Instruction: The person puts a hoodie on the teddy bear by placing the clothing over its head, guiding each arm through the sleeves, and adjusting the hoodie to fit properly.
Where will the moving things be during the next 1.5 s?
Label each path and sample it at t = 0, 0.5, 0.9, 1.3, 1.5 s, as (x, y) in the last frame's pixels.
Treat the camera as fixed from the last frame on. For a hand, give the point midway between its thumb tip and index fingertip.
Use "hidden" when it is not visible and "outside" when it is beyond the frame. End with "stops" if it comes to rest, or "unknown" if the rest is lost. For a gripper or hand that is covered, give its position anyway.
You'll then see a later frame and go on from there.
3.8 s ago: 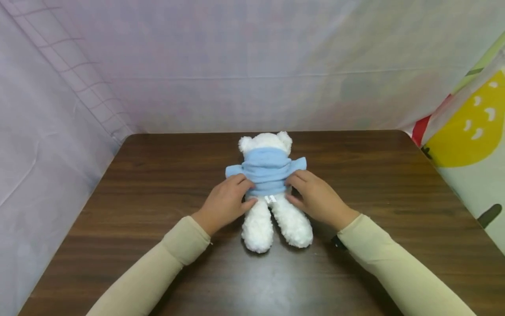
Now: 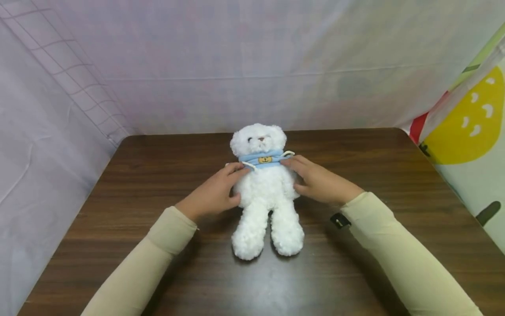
light blue toy hoodie: (262, 159) (263, 161) (265, 168) stops
right hand: (292, 172) (288, 175) (289, 182) stops

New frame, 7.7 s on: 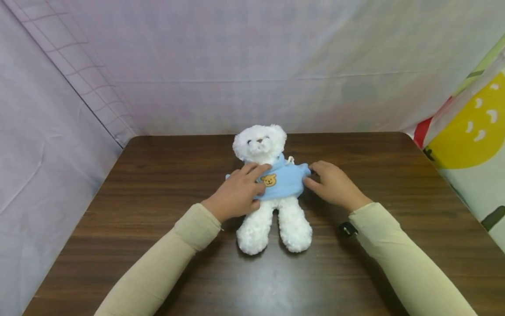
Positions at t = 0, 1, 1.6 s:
left hand: (267, 197) (268, 196) (280, 190)

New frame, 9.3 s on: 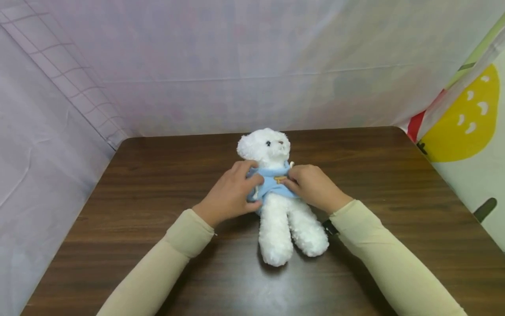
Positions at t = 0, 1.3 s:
left hand: (270, 191) (261, 197)

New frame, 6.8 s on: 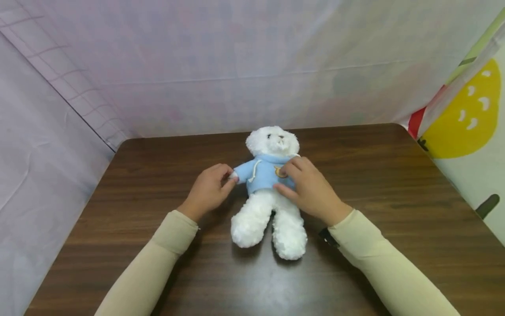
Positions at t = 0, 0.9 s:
left hand: (242, 178) (231, 181)
right hand: (284, 181) (273, 193)

